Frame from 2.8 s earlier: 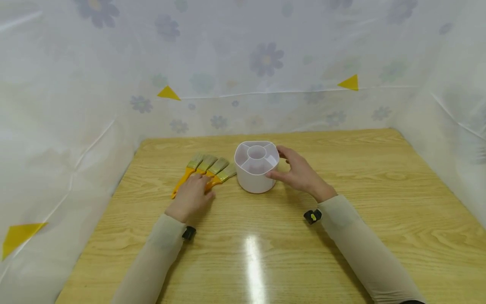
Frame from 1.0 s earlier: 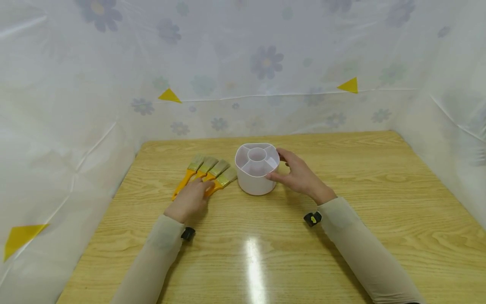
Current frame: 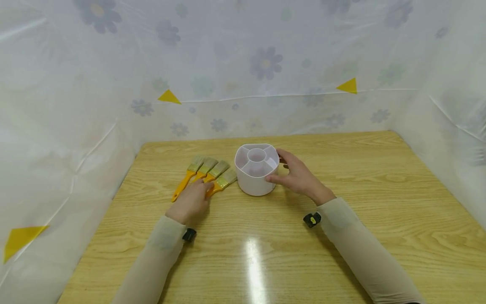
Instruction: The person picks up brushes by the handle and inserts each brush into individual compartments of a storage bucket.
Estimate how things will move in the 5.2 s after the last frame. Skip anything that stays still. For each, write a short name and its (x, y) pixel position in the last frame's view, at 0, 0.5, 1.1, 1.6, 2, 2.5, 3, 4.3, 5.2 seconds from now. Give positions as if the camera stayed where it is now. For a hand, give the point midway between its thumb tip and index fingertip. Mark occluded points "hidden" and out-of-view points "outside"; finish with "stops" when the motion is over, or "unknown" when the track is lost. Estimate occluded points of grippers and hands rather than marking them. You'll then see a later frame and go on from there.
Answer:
orange-handled paintbrush: (218, 185) (218, 186) (216, 188) (216, 188) (216, 187) (213, 185) (213, 180) (215, 171) (216, 167)
left hand: (214, 190) (213, 193) (212, 196) (213, 195) (212, 193) (210, 189) (211, 185) (213, 176) (214, 172)

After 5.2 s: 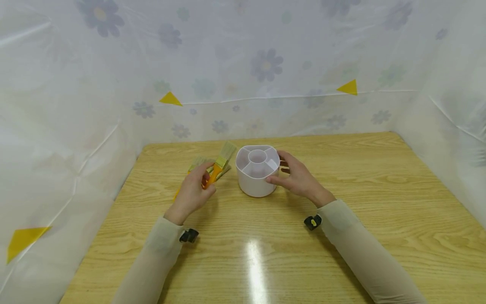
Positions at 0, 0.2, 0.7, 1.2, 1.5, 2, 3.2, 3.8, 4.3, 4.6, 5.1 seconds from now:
orange-handled paintbrush: (217, 168) (217, 167) (218, 166) (218, 167) (218, 167) (218, 166) (224, 167) (228, 164) (232, 161) (236, 159) (242, 156)
left hand: (215, 173) (216, 173) (216, 173) (215, 173) (216, 173) (218, 173) (223, 173) (226, 170) (231, 167) (234, 165) (241, 163)

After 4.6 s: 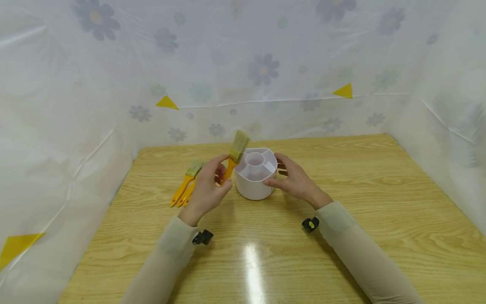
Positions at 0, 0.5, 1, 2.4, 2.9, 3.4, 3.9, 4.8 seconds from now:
orange-handled paintbrush: (233, 161) (239, 159) (246, 156) (256, 143) (256, 144) (256, 146) (257, 149) (256, 150)
left hand: (231, 168) (238, 165) (245, 162) (254, 149) (255, 148) (255, 150) stops

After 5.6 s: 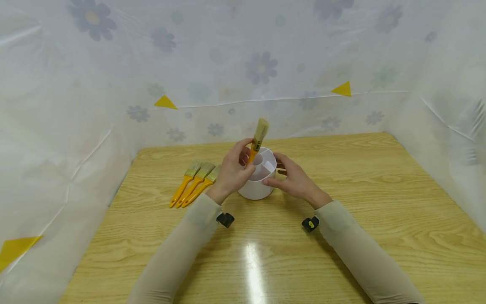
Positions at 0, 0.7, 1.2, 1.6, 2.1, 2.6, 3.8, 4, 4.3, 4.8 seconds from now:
orange-handled paintbrush: (254, 150) (255, 153) (255, 156) (257, 159) (257, 163) (258, 165) (264, 174) (264, 174) stops
left hand: (255, 152) (257, 152) (257, 153) (259, 154) (261, 157) (262, 161) (268, 173) (269, 174) (269, 173) (262, 171)

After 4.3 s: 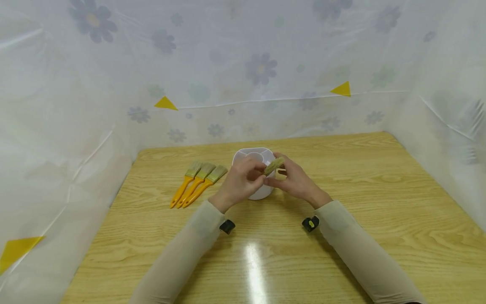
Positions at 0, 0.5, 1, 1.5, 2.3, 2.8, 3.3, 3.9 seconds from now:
left hand: (269, 174) (262, 172) (251, 173) (244, 175) (233, 177) (229, 175) (224, 173) (223, 174)

